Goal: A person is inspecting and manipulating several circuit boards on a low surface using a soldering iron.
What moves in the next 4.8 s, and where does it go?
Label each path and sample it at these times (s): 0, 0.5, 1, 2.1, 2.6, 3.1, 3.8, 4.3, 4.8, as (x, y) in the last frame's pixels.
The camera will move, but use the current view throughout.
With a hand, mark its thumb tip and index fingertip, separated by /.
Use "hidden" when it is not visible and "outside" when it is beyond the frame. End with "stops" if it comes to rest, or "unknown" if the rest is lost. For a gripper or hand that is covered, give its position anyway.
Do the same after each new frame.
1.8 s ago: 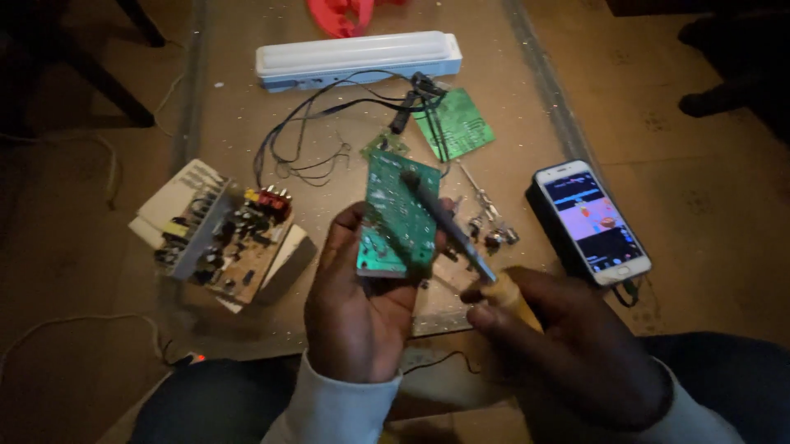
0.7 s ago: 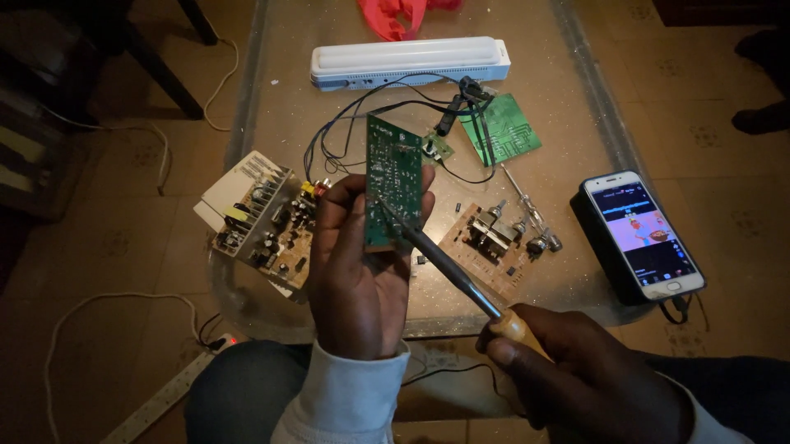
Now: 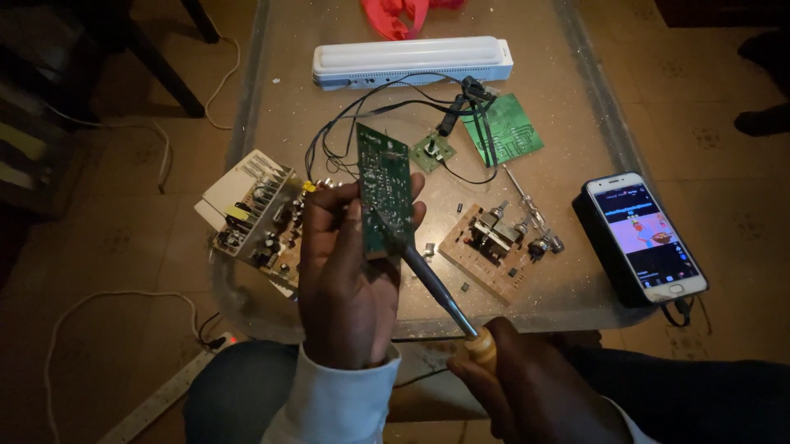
soldering iron with wooden handle: (451, 308) (447, 307) (444, 311) (456, 311) (451, 320) (451, 320) (454, 313) (471, 308) (472, 308)
left hand: (359, 209)/(366, 190) (360, 211)/(365, 194) (360, 212)/(360, 192) (359, 209)/(357, 193) (345, 206)/(358, 189) (349, 203)/(361, 178) (339, 204)/(345, 188) (367, 212)/(362, 182) (375, 211)/(365, 187)
right hand: (454, 375)/(478, 373) (456, 366)/(493, 358) (448, 374)/(477, 364) (471, 377)/(477, 385) (477, 385)/(471, 405) (482, 383)/(469, 400) (486, 376)/(461, 387) (493, 368)/(497, 395) (495, 368)/(502, 395)

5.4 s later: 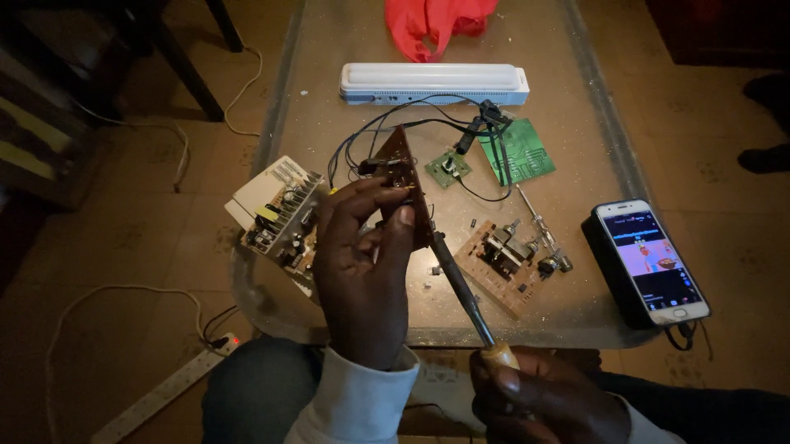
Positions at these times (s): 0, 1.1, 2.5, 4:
green rectangular circuit board with brown back: (404, 187) (415, 192) (422, 192) (431, 198)
right hand: (502, 381)/(491, 386) (490, 378)/(493, 401) (497, 392)/(493, 408) (509, 389)/(493, 401)

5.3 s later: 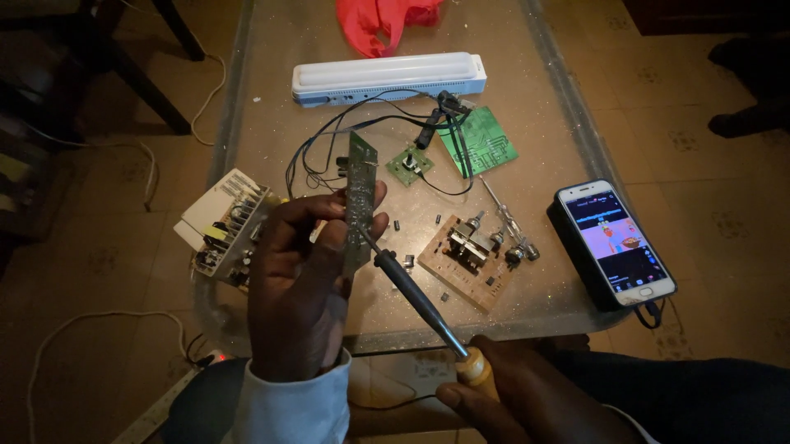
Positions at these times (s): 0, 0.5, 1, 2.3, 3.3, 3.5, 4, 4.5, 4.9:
soldering iron with wooden handle: (442, 329) (442, 332) (444, 327) (449, 311) (446, 315) (446, 314) (435, 322) (434, 319) (441, 314)
left hand: (337, 230)/(336, 218) (337, 234)/(337, 218) (339, 232)/(338, 222) (325, 226)/(344, 212) (323, 227)/(339, 218) (328, 226)/(342, 209) (326, 227)/(338, 212) (318, 224)/(331, 215) (320, 223)/(338, 212)
right hand: (453, 396)/(447, 398) (452, 402)/(448, 399) (444, 390)/(460, 389) (453, 368)/(470, 362) (458, 374)/(470, 388) (454, 375)/(466, 375) (440, 380)/(468, 368) (436, 380)/(454, 369) (447, 384)/(461, 375)

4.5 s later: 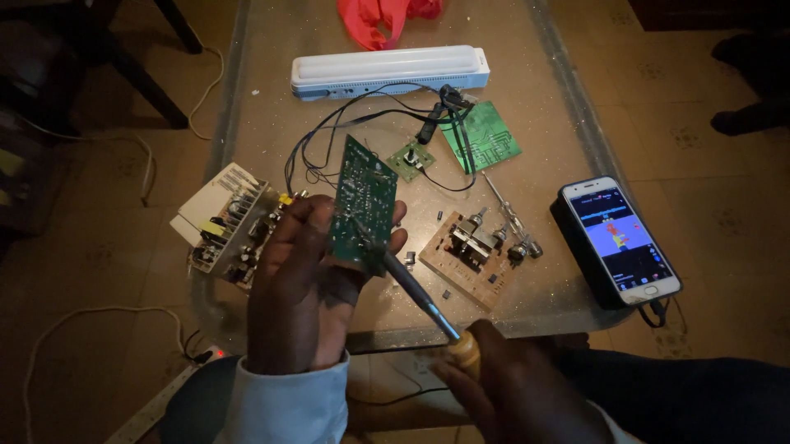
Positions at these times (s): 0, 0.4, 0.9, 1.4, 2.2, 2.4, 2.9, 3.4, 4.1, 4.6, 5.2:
soldering iron with wooden handle: (436, 314) (444, 309) (443, 303) (436, 300) (435, 307) (436, 307) (438, 306) (439, 308) (441, 309) (441, 313) (458, 320)
right hand: (437, 375)/(456, 364) (449, 380)/(463, 371) (472, 354)/(468, 368) (459, 359)/(469, 344) (453, 370)/(467, 355) (455, 370)/(474, 357) (459, 369)/(479, 355) (458, 366)/(477, 353) (460, 370)/(482, 357) (459, 376)/(471, 358) (499, 358)/(490, 409)

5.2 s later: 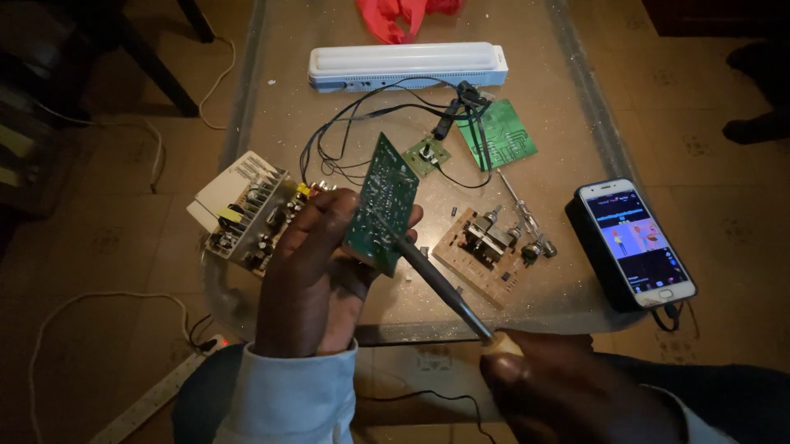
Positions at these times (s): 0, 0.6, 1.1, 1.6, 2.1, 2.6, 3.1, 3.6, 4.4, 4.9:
right hand: (510, 356)/(499, 407) (519, 362)/(521, 404) (519, 363)/(523, 410) (514, 359)/(514, 401) (519, 358)/(518, 405) (521, 366)/(523, 410) (522, 365)/(524, 405) (516, 365)/(527, 410) (511, 372)/(511, 408) (511, 368)/(512, 400)

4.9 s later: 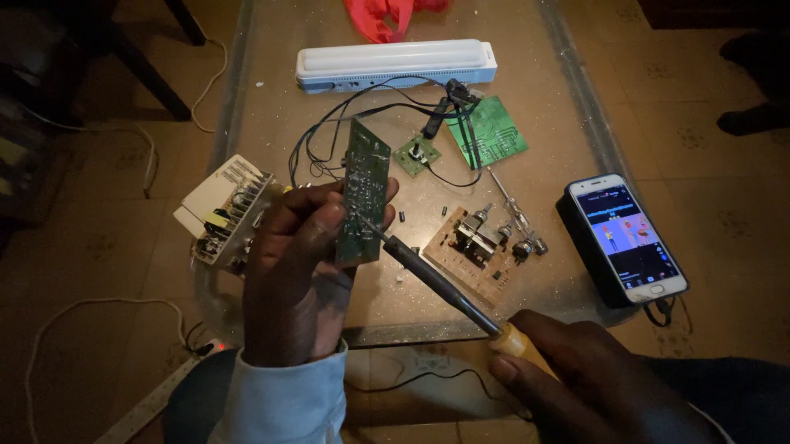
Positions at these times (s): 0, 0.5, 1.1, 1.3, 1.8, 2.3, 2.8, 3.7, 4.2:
soldering iron with wooden handle: (475, 314) (475, 316) (468, 318) (466, 317) (457, 322) (457, 319) (461, 315) (440, 322) (440, 321)
left hand: (332, 220)/(339, 197) (342, 222)/(333, 202) (349, 226)/(331, 202) (349, 224)/(332, 201) (326, 213)/(333, 194) (324, 215)/(339, 193) (331, 212)/(339, 193) (321, 214)/(337, 200) (311, 207)/(344, 200)
right hand: (503, 364)/(506, 396) (498, 369)/(506, 402) (501, 371)/(503, 406) (504, 368)/(493, 406) (498, 374)/(488, 403) (496, 367)/(484, 404) (488, 366)/(486, 395) (457, 382)/(461, 362) (460, 378)/(460, 396)

